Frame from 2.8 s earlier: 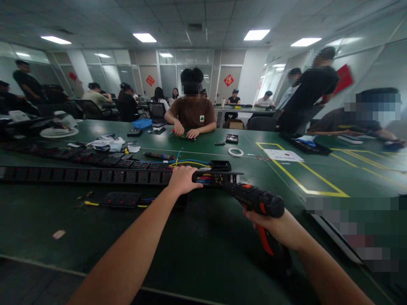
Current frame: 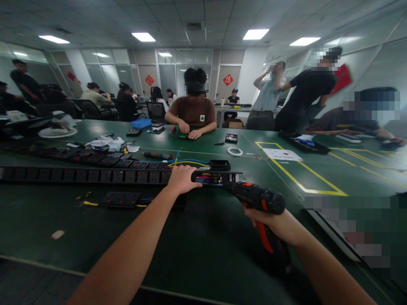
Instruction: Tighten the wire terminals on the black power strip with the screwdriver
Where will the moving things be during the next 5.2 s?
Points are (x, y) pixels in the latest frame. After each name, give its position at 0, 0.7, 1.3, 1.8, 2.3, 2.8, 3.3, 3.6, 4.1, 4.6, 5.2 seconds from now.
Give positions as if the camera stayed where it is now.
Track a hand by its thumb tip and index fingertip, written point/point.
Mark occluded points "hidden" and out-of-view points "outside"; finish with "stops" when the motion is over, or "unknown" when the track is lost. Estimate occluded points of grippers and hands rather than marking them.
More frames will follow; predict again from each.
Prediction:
right hand: (245, 211)/(250, 216) (247, 211)/(250, 213) (247, 211)/(251, 215) (248, 210)/(245, 210) (248, 211)/(241, 205) (247, 211)/(248, 213) (247, 210)/(249, 214) (247, 210)/(250, 215) (247, 211)/(252, 217) (247, 211)/(250, 214) (246, 210)/(243, 208)

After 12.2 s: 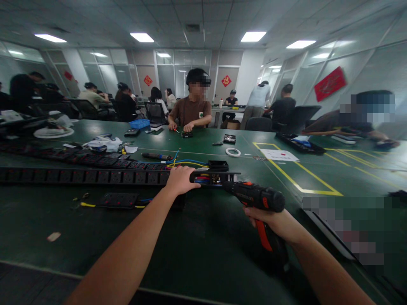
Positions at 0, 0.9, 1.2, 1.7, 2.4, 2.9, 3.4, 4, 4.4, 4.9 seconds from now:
right hand: (244, 210)/(249, 216) (244, 209)/(243, 210) (244, 209)/(242, 208) (244, 208)/(246, 213) (244, 209)/(249, 216) (246, 209)/(250, 214) (248, 209)/(248, 210) (249, 208)/(244, 203) (250, 207)/(245, 200) (248, 204)/(247, 204)

